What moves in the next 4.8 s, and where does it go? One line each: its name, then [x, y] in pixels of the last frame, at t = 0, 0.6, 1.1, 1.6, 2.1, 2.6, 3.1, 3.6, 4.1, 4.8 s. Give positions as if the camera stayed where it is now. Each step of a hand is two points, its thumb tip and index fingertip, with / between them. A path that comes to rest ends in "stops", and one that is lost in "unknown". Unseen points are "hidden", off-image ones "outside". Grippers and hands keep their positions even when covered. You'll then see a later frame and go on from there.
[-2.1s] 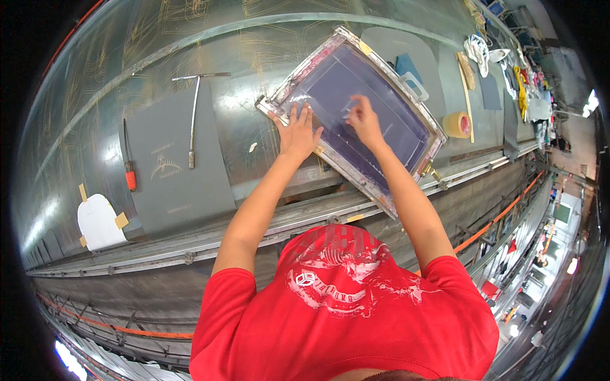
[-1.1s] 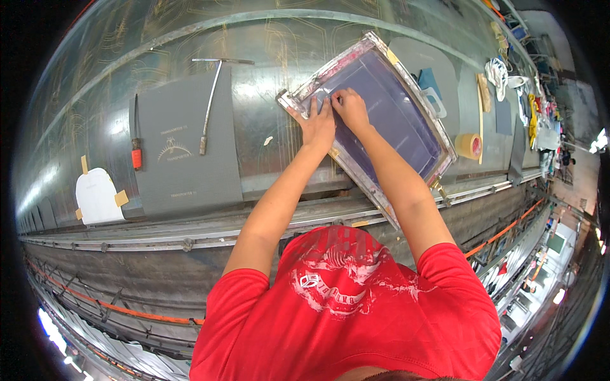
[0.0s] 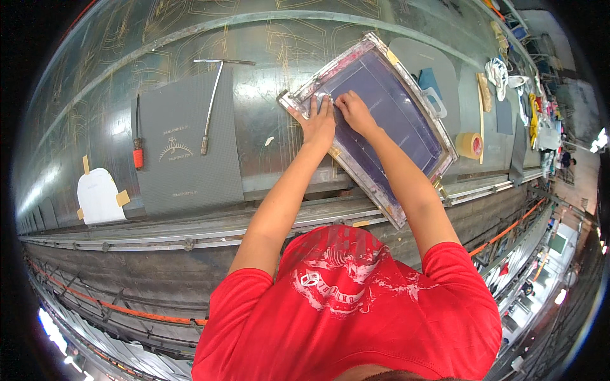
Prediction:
left hand: [332, 122]/[327, 102] [333, 125]/[323, 106] [332, 125]/[323, 106] [332, 123]/[325, 103] [333, 122]/[326, 102] [330, 118]/[328, 99] [337, 120]/[324, 100] [322, 114]/[318, 100] [302, 102]/[311, 100] [303, 102]/[308, 103]
right hand: [339, 102]/[340, 102] [337, 90]/[335, 87] [330, 91]/[332, 86] [331, 91]/[334, 88] [331, 93]/[334, 90] [331, 93]/[334, 90] [371, 74]/[374, 77] [408, 291]/[408, 291] [381, 327]/[380, 329] [440, 242]/[443, 234]

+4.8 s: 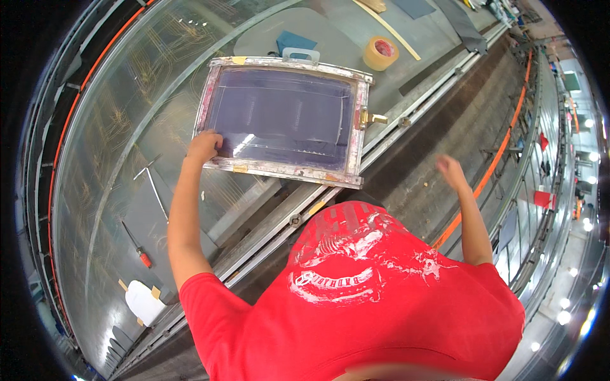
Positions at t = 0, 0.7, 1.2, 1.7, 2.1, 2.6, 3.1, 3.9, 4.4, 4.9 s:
metal screen-printing frame with purple mesh: [283, 117] [279, 120] [282, 103] [263, 110] [263, 124] [261, 126] [258, 130] [259, 132] [271, 120] [270, 111]
small thin metal blade: hidden hidden hidden [196, 174] [186, 168] [222, 178] [266, 190] [261, 205] [272, 188] [260, 185]
left hand: [213, 148]/[216, 146] [208, 158]/[203, 155] [276, 183]/[284, 184] [199, 164]/[205, 166] [200, 161]/[196, 169] [214, 176]/[210, 176] [271, 187]/[269, 188] [263, 208]/[259, 209] [274, 191]/[269, 192] [267, 193]/[262, 195]
right hand: [439, 166]/[438, 156] [297, 66]/[304, 62] [303, 37]/[316, 40] [327, 87]/[328, 92] [323, 120]/[322, 121] [318, 132]/[323, 124] [324, 138]/[326, 121] [315, 134]/[310, 131] [330, 132]/[324, 131] [302, 152]/[301, 145]

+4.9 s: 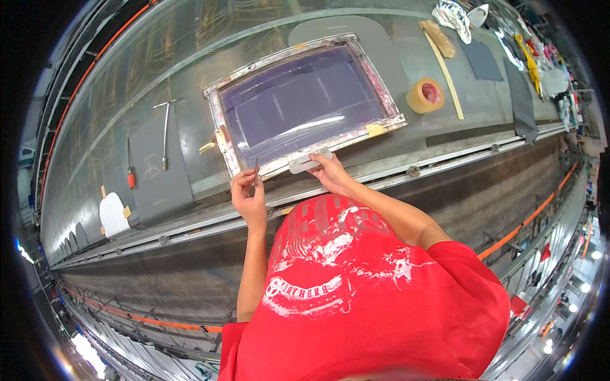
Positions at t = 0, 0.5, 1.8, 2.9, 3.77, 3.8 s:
small thin metal blade: [256, 168] [251, 172] [255, 182] hidden [207, 177] [209, 175]
left hand: [259, 178]/[253, 178] [255, 184]/[249, 183] [259, 193]/[254, 191] [297, 150]/[296, 147] [209, 175]/[196, 174] [210, 172]/[196, 172]
right hand: [312, 155]/[314, 148] [311, 162]/[313, 157] [291, 151]/[294, 140] [315, 130]/[311, 121] [265, 157]/[258, 151] [260, 157]/[253, 151]

